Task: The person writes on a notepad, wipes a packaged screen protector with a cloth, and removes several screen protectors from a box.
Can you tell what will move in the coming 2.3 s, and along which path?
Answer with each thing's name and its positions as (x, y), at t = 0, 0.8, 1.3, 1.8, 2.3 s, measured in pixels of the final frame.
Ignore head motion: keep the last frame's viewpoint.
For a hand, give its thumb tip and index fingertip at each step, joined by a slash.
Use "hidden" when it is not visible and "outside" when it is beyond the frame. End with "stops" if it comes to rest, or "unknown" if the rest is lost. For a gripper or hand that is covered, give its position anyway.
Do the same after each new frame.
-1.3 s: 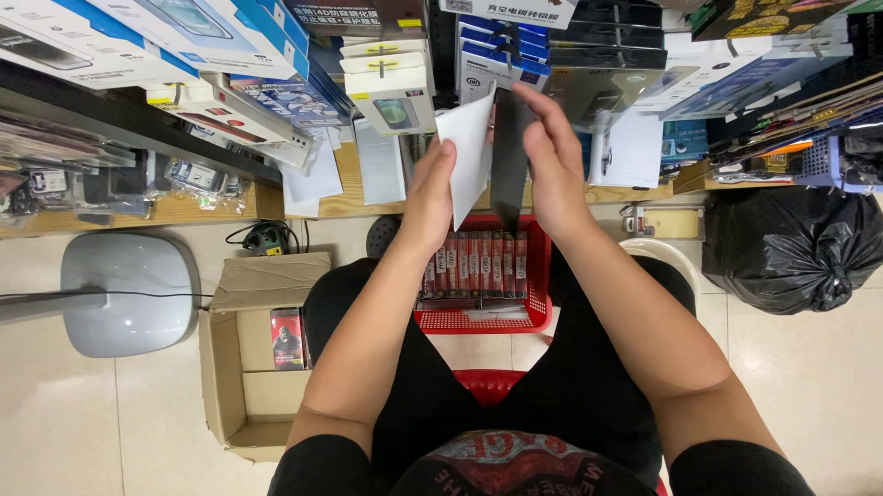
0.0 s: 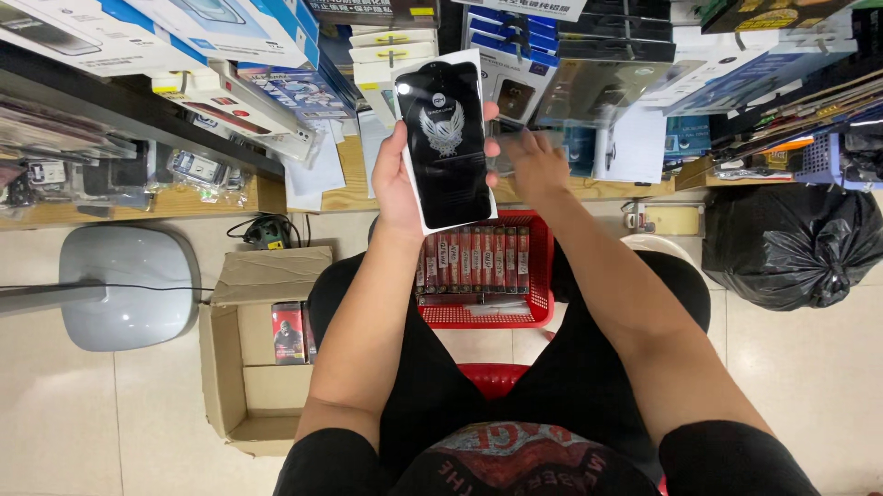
black screen protector with white sleeve: (446, 142) (399, 133) (439, 146) (474, 156) (471, 177)
gray cleaning cloth: (508, 146) (507, 153) (524, 148) (574, 89) (497, 128)
left hand: (400, 121)/(470, 98) (351, 111)/(417, 86) (409, 124)/(461, 105) (445, 124)/(498, 120) (459, 143)/(486, 116)
right hand: (510, 177)/(504, 143) (532, 130)/(523, 128) (548, 102)/(533, 103) (577, 89)/(581, 77) (519, 140)/(492, 115)

